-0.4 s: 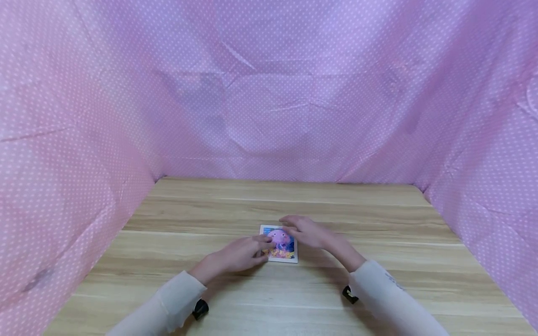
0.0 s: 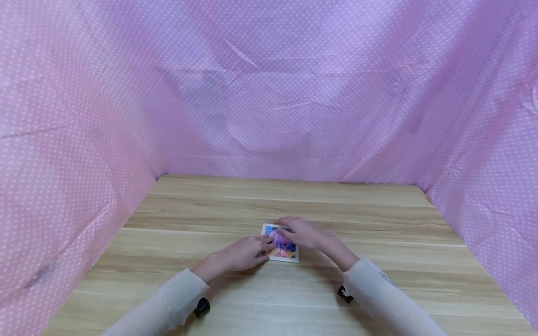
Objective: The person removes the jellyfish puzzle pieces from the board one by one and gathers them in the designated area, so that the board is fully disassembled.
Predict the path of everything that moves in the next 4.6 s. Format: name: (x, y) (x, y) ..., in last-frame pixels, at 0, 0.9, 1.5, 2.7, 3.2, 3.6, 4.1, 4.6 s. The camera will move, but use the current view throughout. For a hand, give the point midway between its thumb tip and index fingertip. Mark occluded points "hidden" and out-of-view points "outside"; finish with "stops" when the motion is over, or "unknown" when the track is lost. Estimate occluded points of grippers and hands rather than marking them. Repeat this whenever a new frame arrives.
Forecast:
right hand: (274, 228) (264, 231) (262, 231) (262, 230) (261, 230) (262, 232) (260, 231) (264, 231)

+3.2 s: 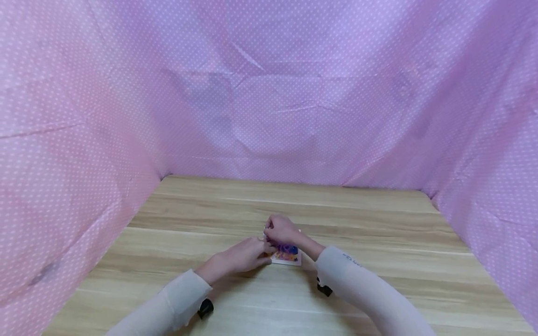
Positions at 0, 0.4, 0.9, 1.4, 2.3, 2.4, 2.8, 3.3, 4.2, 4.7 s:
blue and pink corner puzzle piece: hidden hidden hidden (271, 231) (274, 228) (277, 227) (290, 223) (311, 222) (318, 227) (318, 227)
right hand: (264, 232) (265, 235) (263, 233) (267, 233) (271, 231) (273, 230) (288, 224) (310, 220) (317, 227) (318, 223)

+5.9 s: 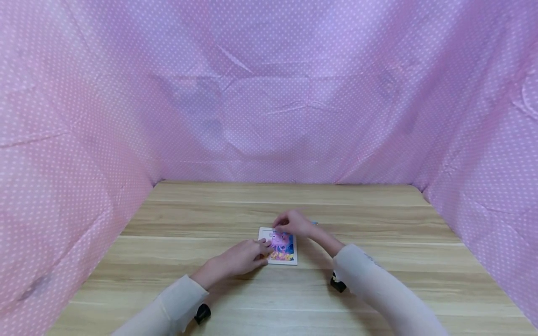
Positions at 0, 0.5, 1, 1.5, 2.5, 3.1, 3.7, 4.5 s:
pink puzzle piece with jellyfish face: (278, 236) (278, 236) (276, 236) (277, 236) (276, 234) (280, 229) (302, 222) (328, 219)
right hand: (272, 231) (268, 236) (267, 238) (267, 237) (271, 238) (278, 231) (300, 222) (330, 219)

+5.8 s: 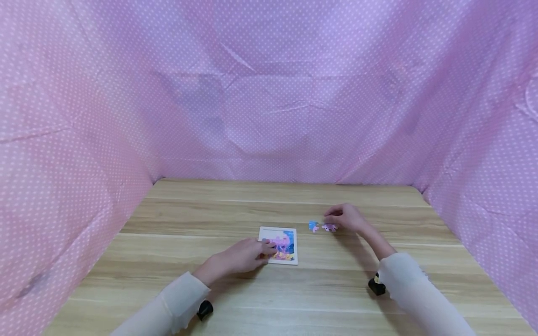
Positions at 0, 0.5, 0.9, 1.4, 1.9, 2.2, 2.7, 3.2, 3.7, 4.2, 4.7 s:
blue and pink corner puzzle piece: (289, 236) (289, 236) (289, 236) (289, 236) (289, 236) (289, 236) (288, 234) (288, 233) (298, 231) (317, 224) (337, 222)
right hand: (324, 219) (301, 222) (285, 230) (281, 233) (281, 234) (281, 233) (283, 238) (284, 236) (295, 230) (316, 223) (337, 221)

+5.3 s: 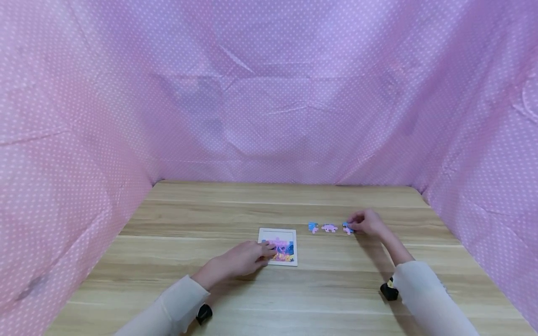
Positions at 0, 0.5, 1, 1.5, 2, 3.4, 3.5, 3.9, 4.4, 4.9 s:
right hand: (350, 228) (350, 228) (341, 221) (322, 224) (305, 230) (284, 249) (284, 249) (283, 249) (285, 248) (287, 245)

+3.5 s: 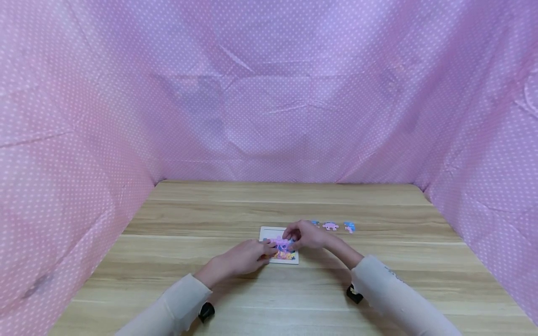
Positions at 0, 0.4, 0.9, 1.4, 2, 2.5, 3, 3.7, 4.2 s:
pink and dark blue edge puzzle piece: (289, 244) (289, 243) (289, 242) (291, 240) (302, 234) (321, 234) (343, 236) (353, 240) (353, 240)
right hand: (285, 248) (284, 248) (286, 246) (288, 244) (301, 235) (322, 234) (346, 235) (353, 240) (354, 241)

